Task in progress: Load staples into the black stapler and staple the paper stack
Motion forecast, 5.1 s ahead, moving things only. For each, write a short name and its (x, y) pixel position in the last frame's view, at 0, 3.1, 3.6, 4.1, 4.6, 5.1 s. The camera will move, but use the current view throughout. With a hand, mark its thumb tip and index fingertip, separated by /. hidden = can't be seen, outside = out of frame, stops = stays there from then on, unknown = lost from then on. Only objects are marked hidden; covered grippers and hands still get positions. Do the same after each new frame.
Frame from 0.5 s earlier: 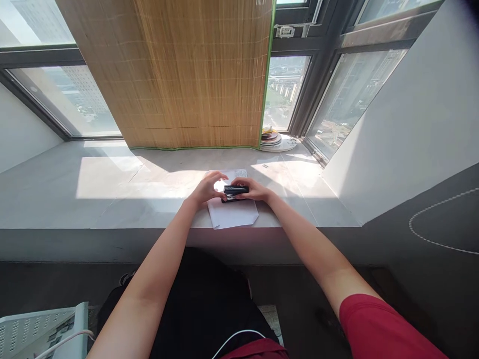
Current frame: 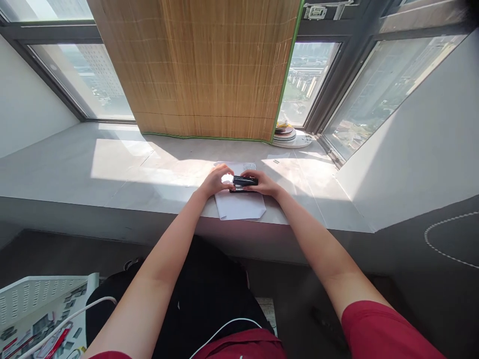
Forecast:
black stapler: (245, 183) (267, 169) (268, 168) (266, 167) (265, 168) (262, 168)
right hand: (243, 189)/(241, 181) (267, 170)/(266, 164) (266, 169)/(266, 163) (265, 168)/(264, 163) (264, 167)/(262, 162) (260, 168)/(258, 162)

